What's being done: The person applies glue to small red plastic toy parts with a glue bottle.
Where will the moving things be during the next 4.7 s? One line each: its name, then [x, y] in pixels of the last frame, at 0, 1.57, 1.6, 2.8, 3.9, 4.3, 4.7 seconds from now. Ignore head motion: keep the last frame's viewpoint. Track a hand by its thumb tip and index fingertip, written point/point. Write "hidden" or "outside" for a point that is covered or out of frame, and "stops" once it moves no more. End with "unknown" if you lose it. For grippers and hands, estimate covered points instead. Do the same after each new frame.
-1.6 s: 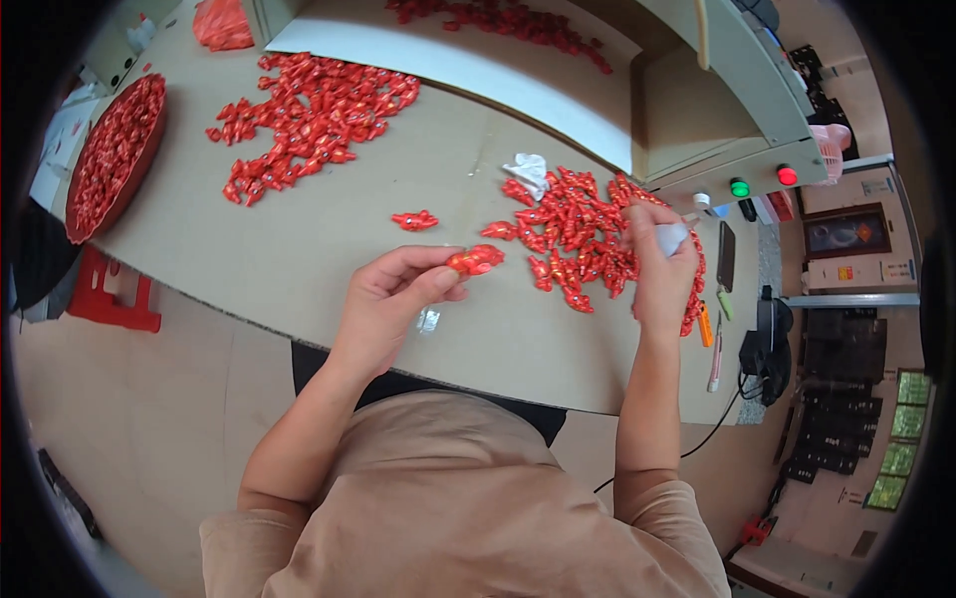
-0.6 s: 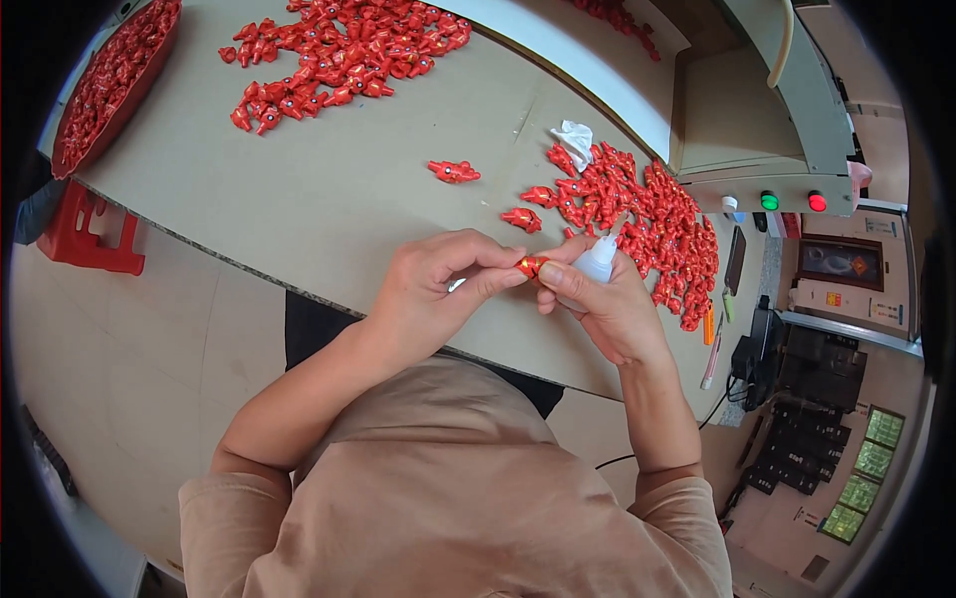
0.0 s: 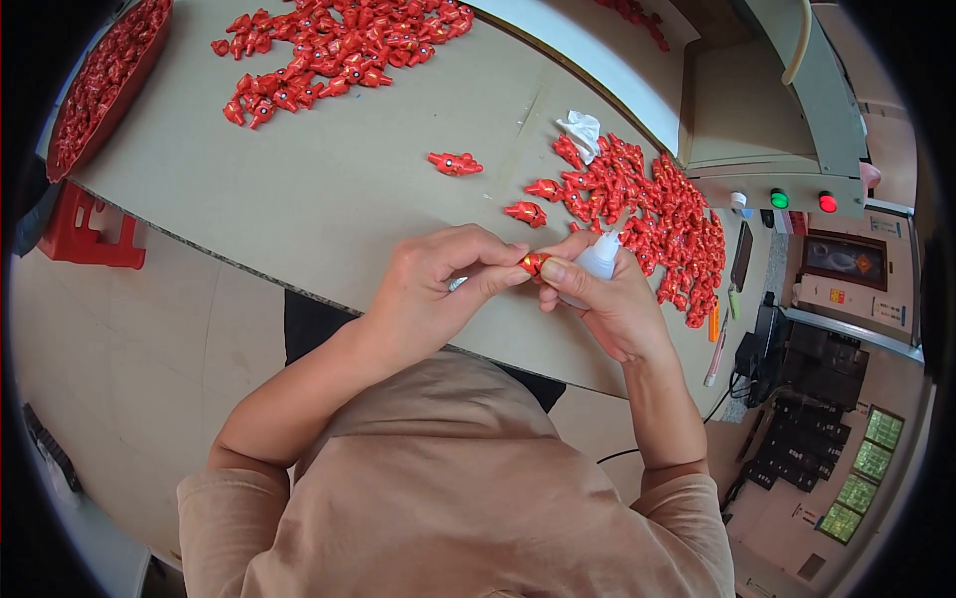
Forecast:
white glue bottle: hidden [581, 258] [581, 258] [621, 253] [582, 250] stops
red plastic toy figure: [533, 263] [522, 242] [522, 242] [515, 258] stops
red plastic toy figure: [456, 163] [456, 163] [456, 163] [461, 164] [512, 230] stops
left hand: [517, 273]/[515, 262] [506, 242]/[509, 223] [505, 240]/[509, 225] [447, 179]/[454, 144] [485, 217]/[496, 211] [492, 217]/[496, 221] [493, 219]/[490, 225]

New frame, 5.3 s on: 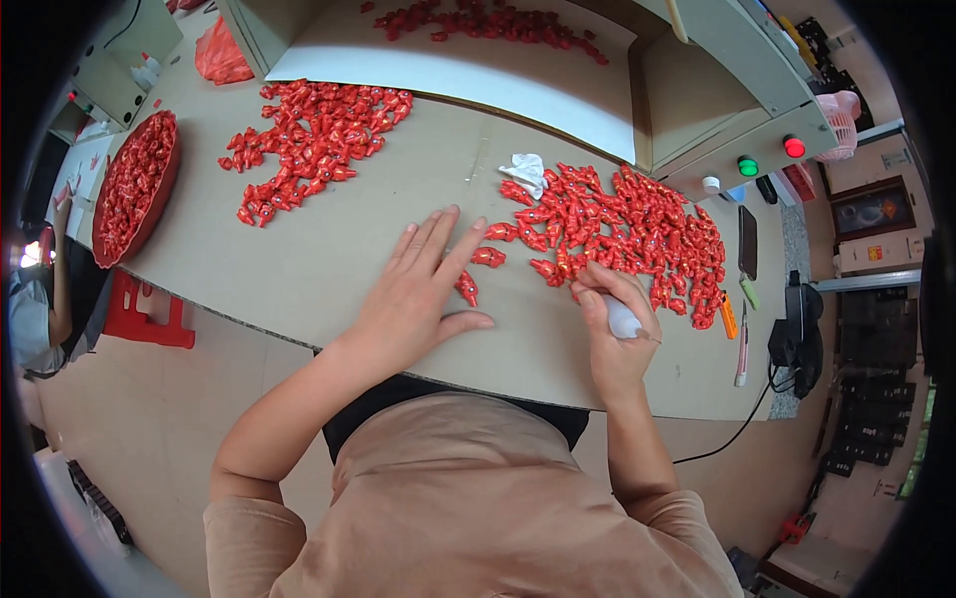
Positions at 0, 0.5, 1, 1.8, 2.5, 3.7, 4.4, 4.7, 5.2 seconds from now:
white glue bottle: [620, 317] [643, 341] [594, 340] [642, 272] [590, 233] [583, 256] [585, 248] stops
red plastic toy figure: [517, 191] [517, 191] [517, 191] [529, 195] [522, 224] [524, 234] [525, 226] [527, 230] [525, 213]
left hand: [482, 305]/[478, 222] [589, 305]/[603, 222] [709, 560]/[730, 529] [530, 201]/[531, 185] [516, 234]/[520, 213] [507, 242]/[518, 213] [508, 234]/[515, 210] [509, 239]/[517, 219] [506, 228]/[514, 204]
right hand: [581, 293]/[591, 268] [610, 316]/[624, 295] [555, 332]/[554, 303] [597, 255]/[595, 236] [553, 226]/[539, 215] [539, 244]/[537, 227] [542, 234]/[538, 219] [543, 236]/[538, 222] [548, 227]/[549, 206]

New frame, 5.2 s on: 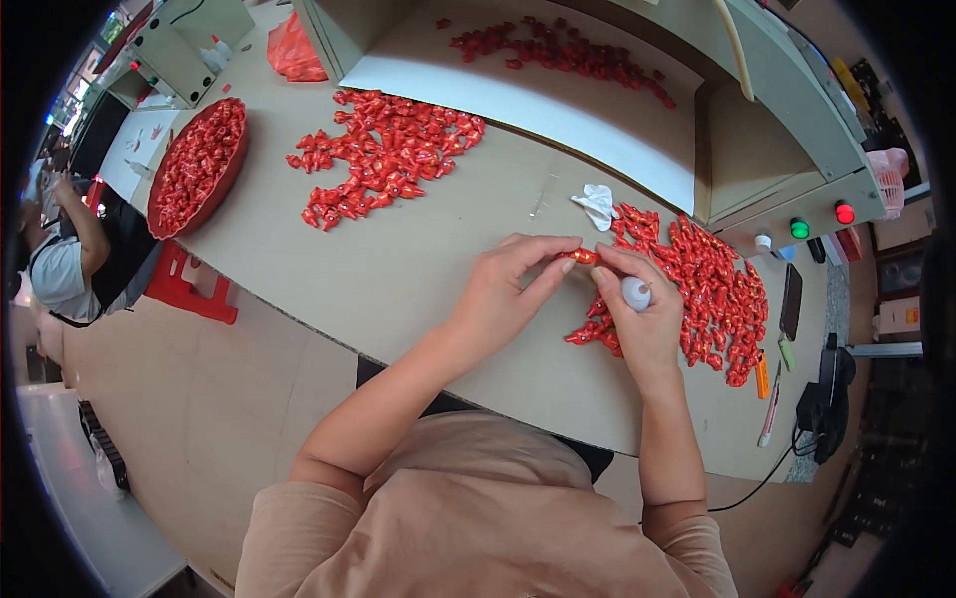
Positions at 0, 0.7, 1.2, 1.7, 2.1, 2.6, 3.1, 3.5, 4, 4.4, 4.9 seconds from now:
white glue bottle: [636, 293] [732, 339] [721, 333] [714, 330] [651, 304] [581, 306] [600, 339] [584, 350] [596, 343] [563, 274] [467, 122]
crumpled white tissue: [595, 205] [595, 205] [595, 205] [598, 209] [553, 181] [542, 227] [517, 213] [549, 247] [553, 207] stops
red plastic toy figure: [581, 256] [569, 273] stops
left hand: [561, 268]/[571, 245] [592, 472]/[634, 475] [653, 481]/[691, 474] [587, 201]/[589, 190] [535, 181]/[550, 176] [534, 231]/[547, 223] [488, 201]/[516, 199] [535, 242]/[562, 244] [549, 216]/[534, 184] [337, 180]/[290, 128] [367, 110]/[364, 110]
right hand: [601, 272]/[604, 251] [710, 315]/[739, 294] [699, 315]/[735, 291] [692, 317]/[725, 295] [628, 313]/[638, 283] [553, 323]/[563, 293] [591, 350]/[557, 336] [603, 350]/[542, 355] [606, 350]/[556, 326] [559, 272]/[539, 247] [447, 120]/[475, 116]

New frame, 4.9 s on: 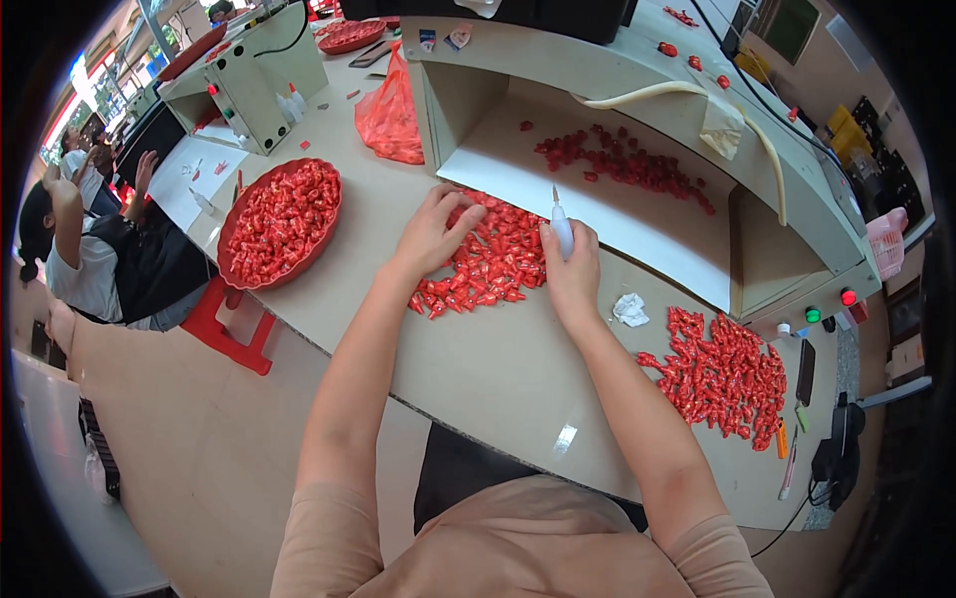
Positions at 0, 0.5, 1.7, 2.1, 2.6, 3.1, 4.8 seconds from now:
white glue bottle: [562, 233] [561, 292] [677, 382] [678, 388] [671, 402] [661, 403] [661, 404]
left hand: [475, 210]/[466, 205] [439, 327]/[427, 278] [559, 362]/[578, 359] [559, 371]/[580, 368] [570, 376]/[584, 365] [573, 371]/[591, 372] [575, 378]/[591, 371]
right hand: [547, 231]/[566, 227] [546, 295]/[557, 280] [684, 393]/[667, 372] [676, 397]/[672, 375] [653, 413]/[670, 386] [634, 413]/[659, 390] [632, 409]/[661, 392]

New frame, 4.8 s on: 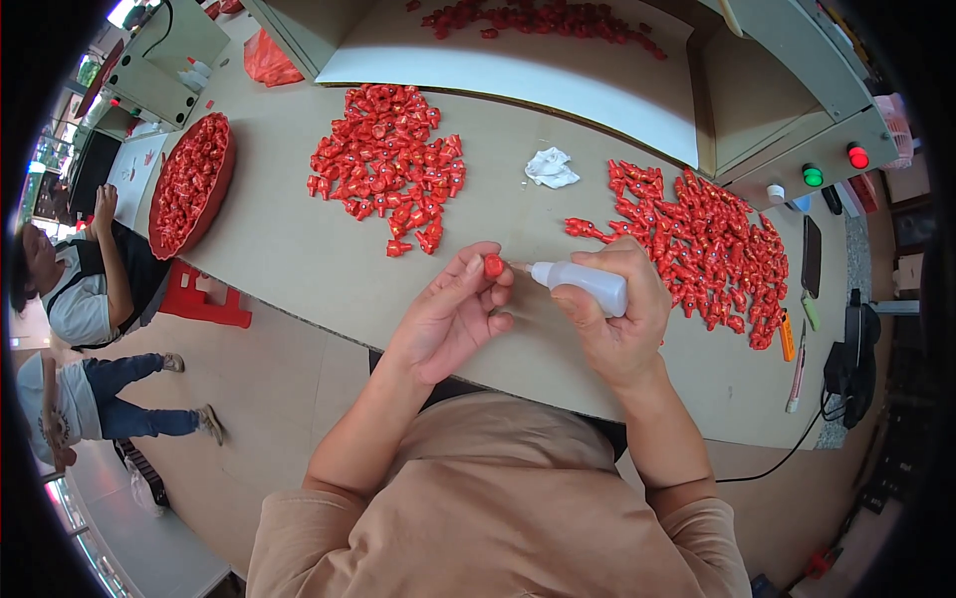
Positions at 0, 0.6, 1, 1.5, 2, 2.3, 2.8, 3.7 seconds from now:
white glue bottle: [584, 286] [583, 284] [590, 156] [496, 33] [549, 183] [570, 281] [589, 271] [579, 275]
red plastic toy body part: [491, 265] [493, 253] [469, 255] [488, 285] [471, 246] [497, 268] [508, 268] [521, 283]
red and gold toy head part: hidden hidden hidden hidden [500, 178] [521, 264] [532, 276] [531, 282]
left hand: [472, 260]/[496, 250] [470, 261]/[482, 239] [444, 252]/[472, 251] [455, 275]/[481, 267] [446, 258]/[473, 239] [469, 272]/[495, 259] [475, 280]/[500, 262] [494, 295]/[506, 271]
right hand: [541, 296]/[582, 268] [543, 293]/[579, 268] [573, 165]/[589, 146] [494, 39]/[501, 23] [504, 170]/[499, 170] [532, 277]/[527, 246] [540, 279]/[540, 270] [529, 286]/[538, 279]

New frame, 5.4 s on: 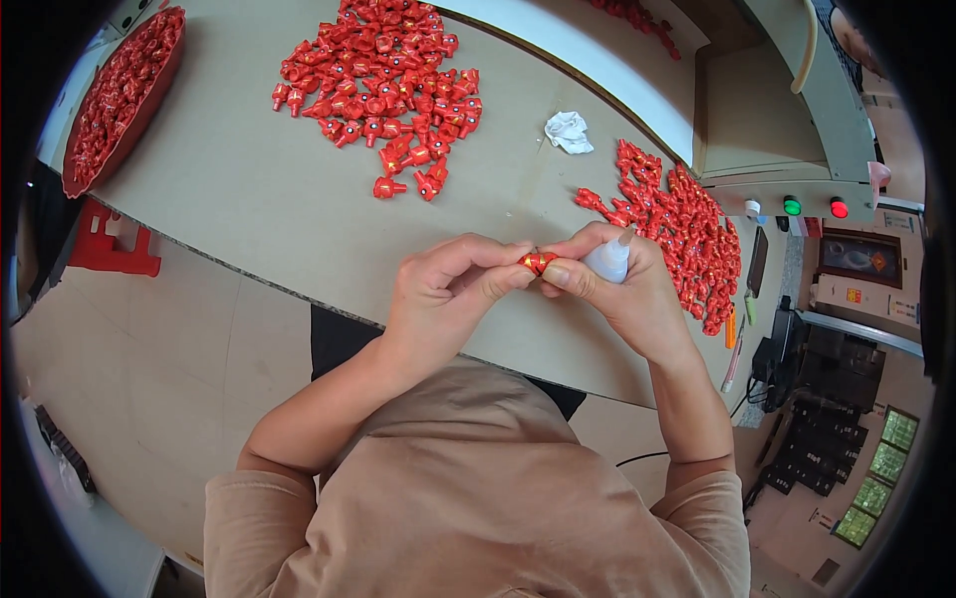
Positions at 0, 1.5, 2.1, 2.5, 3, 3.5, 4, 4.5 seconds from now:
white glue bottle: [606, 260] [612, 257] [695, 257] [663, 219] [664, 243] [618, 261] stops
red plastic toy body part: [529, 263] [520, 245] [515, 226] stops
red and gold toy head part: [545, 263] [541, 247] [538, 224] stops
red plastic toy body part: [387, 187] [387, 187] [430, 201] [460, 212] [498, 227] stops
left hand: [519, 272]/[527, 255] [509, 232]/[508, 257] [432, 210]/[417, 182] [488, 227]/[497, 212] [475, 206]/[515, 209] [468, 205]/[499, 229] stops
right hand: [551, 269]/[550, 262] [569, 251]/[551, 233] [678, 231]/[672, 199] [665, 233]/[649, 199] [670, 252]/[661, 222] [584, 274]/[611, 244] [577, 269]/[602, 242] [577, 265]/[610, 242]

